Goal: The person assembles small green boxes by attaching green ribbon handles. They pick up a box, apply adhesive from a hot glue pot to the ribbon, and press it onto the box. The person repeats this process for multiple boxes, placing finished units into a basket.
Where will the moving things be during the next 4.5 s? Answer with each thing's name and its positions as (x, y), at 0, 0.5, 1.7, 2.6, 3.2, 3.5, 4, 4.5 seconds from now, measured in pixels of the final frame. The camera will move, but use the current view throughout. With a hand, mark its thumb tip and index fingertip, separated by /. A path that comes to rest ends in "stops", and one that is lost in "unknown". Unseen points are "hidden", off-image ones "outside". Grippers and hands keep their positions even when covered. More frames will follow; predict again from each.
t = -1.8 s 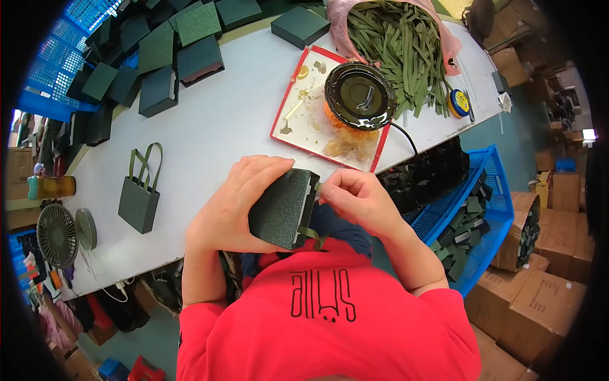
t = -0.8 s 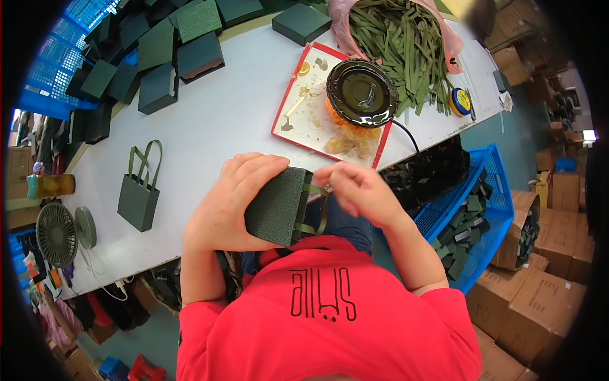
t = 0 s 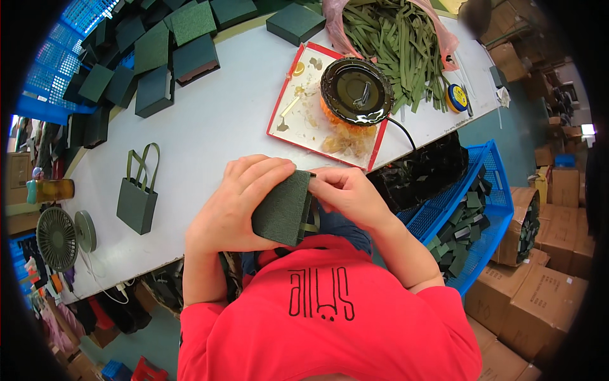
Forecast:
dark green box: (284, 208) (241, 176) (190, 166) (227, 172) (228, 171) (231, 170) (272, 192) (276, 196)
green ribbon handle: (315, 217) (305, 172) (168, 149) (226, 176) (227, 175) (231, 173) (260, 202) (266, 207)
green ribbon handle: hidden hidden (405, 101) (380, 129) (374, 129) (373, 138) (355, 183) (355, 183)
left hand: (283, 232)/(292, 168) (248, 207)/(234, 143) (187, 178)/(173, 191) (236, 198)/(225, 145) (237, 195)/(222, 139) (242, 193)/(222, 140) (281, 228)/(280, 152) (284, 230)/(288, 160)
right hand: (307, 186)/(302, 191) (435, 134)/(430, 137) (412, 108)/(412, 105) (380, 131)/(373, 135) (371, 127)/(371, 136) (375, 139)/(376, 147) (294, 214)/(303, 217) (290, 216)/(302, 221)

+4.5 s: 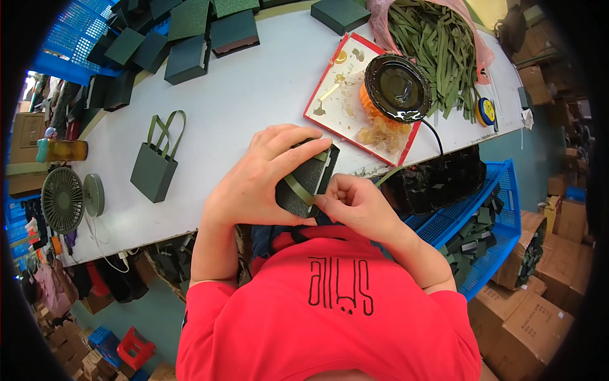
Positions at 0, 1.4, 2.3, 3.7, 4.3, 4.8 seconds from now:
dark green box: (306, 179) (286, 165) (317, 174) (321, 193) (315, 188) (314, 183)
green ribbon handle: (297, 188) (274, 178) (307, 185) (309, 199) (303, 195) (303, 190)
green ribbon handle: (385, 177) (371, 176) (380, 181) (368, 231) (365, 197) (346, 176)
left hand: (308, 215)/(325, 143) (298, 200)/(294, 127) (319, 209)/(331, 143) (320, 227)/(343, 150) (315, 220)/(331, 146) (312, 213)/(330, 141)
right hand: (317, 201)/(327, 208) (415, 163)/(408, 147) (414, 127)/(403, 133) (348, 179)/(352, 192) (367, 163)/(354, 164) (340, 196)/(344, 201)

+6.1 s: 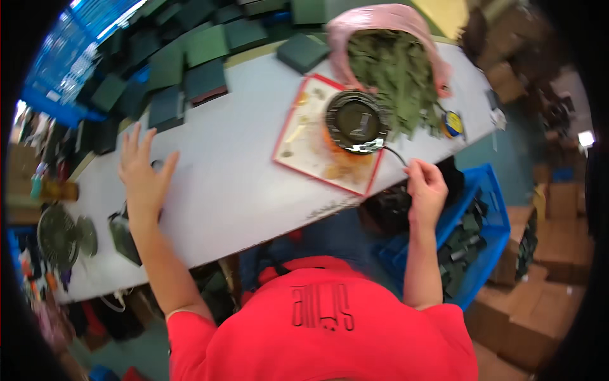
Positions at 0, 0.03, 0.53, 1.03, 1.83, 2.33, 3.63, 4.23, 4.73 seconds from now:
dark green box: (167, 108) (167, 108) (185, 132) (203, 153) (259, 182) (260, 181) (284, 213) (278, 211) (288, 209)
green ribbon handle: hidden hidden hidden (400, 130) (381, 163) (377, 159) (306, 231) (307, 228) (331, 219)
left hand: (174, 156)/(153, 130) (176, 146)/(156, 121) (199, 151)/(179, 122) (205, 176)/(188, 137) (254, 205)/(245, 154) (254, 205)/(246, 154) (286, 239)/(298, 175) (280, 235)/(287, 174) (285, 237)/(290, 174)
right hand: (414, 162)/(413, 160) (414, 159)/(413, 159) (405, 139)/(404, 128) (406, 131)/(408, 126) (382, 158)/(377, 162) (375, 154)/(374, 162) (303, 236)/(316, 242) (312, 225)/(309, 221) (331, 218)/(314, 213)

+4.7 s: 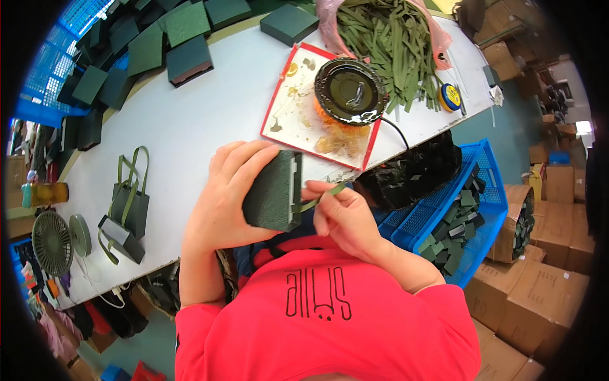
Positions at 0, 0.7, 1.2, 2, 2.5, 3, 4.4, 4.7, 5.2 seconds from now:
dark green box: (273, 190) (239, 191) (260, 194) (262, 199) (273, 209) (274, 210) (261, 193) (254, 192) (256, 200)
green ribbon handle: (324, 196) (329, 183) (336, 184) (339, 214) (329, 237) (323, 223) (315, 190) (332, 167) (321, 189)
left hand: (274, 219)/(275, 151) (248, 221)/(232, 157) (263, 224)/(257, 158) (264, 230)/(264, 161) (275, 235)/(284, 169) (271, 233)/(283, 171) (267, 221)/(264, 153) (263, 221)/(256, 152) (261, 227)/(258, 159)
right hand: (323, 196)/(305, 191) (383, 152)/(373, 150) (370, 128)/(365, 137) (348, 160)/(344, 168) (305, 188)/(308, 196) (306, 187)/(304, 197) (304, 207)/(308, 203) (332, 185)/(327, 189) (312, 214)/(309, 201)

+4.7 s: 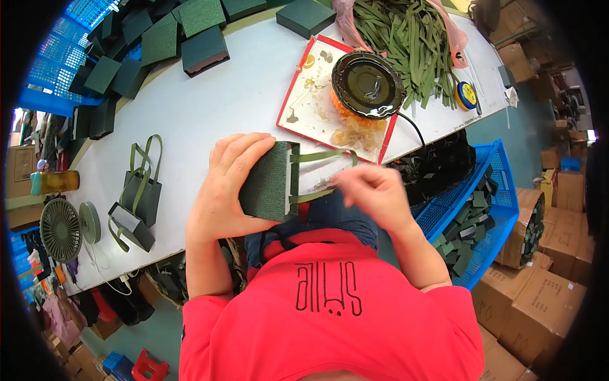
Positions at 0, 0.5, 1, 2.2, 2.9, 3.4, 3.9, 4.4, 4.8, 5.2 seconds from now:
dark green box: (270, 181) (271, 187) (263, 188) (251, 177) (231, 158) (219, 164) (225, 163) stops
green ribbon handle: (350, 157) (339, 177) (307, 186) (337, 170) (285, 138) (177, 132) stops
left hand: (277, 211)/(273, 141) (275, 217)/(275, 148) (269, 218)/(266, 148) (262, 207)/(248, 140) (238, 163)/(225, 124) (196, 156)/(190, 154) (390, 209)/(402, 200) (383, 228)/(381, 222) (383, 221)/(382, 213) (390, 219)/(403, 210)
right hand: (348, 177)/(342, 181) (327, 205)/(325, 193) (404, 153)/(395, 162) (380, 167)/(375, 154) (422, 168)/(409, 181) (437, 149)/(424, 156) (412, 195)/(392, 212) (412, 180)/(395, 204) (431, 211)/(413, 215) (401, 207)/(394, 214)

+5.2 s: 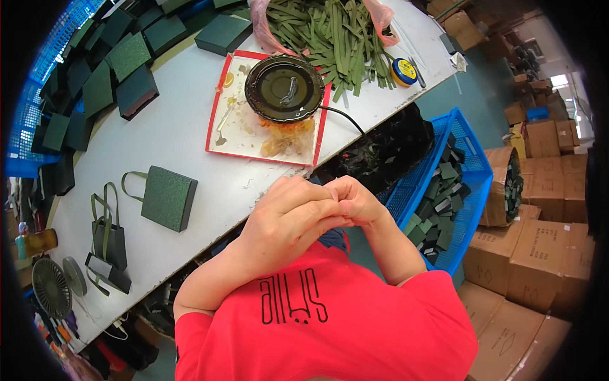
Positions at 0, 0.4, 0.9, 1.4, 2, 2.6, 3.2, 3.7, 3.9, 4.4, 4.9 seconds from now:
dark green box: (169, 198) (169, 198) (170, 200) (174, 198) (175, 203) (178, 203) (186, 199) stops
green ribbon handle: (124, 180) (124, 180) (122, 184) (146, 199) (178, 217) (180, 216) (188, 212) stops
green ribbon handle: hidden hidden hidden hidden (341, 81) (376, 77) (352, 148) (321, 139) (318, 134) (309, 120) (313, 120)
left hand: (331, 220)/(338, 209) (324, 222)/(324, 219) (147, 204)/(139, 207) (189, 223)/(176, 208) (192, 229)/(176, 180) (196, 226)/(176, 179) (203, 221)/(174, 169) stops
right hand: (341, 205)/(341, 212) (337, 180)/(331, 199) (381, 118)/(381, 132) (360, 89)/(362, 85) (350, 86)/(350, 82) (409, 89)/(410, 85) (351, 150)/(348, 142) (326, 137)/(317, 139) (323, 135)/(317, 139) (311, 122)/(309, 132) (314, 123)/(315, 133)

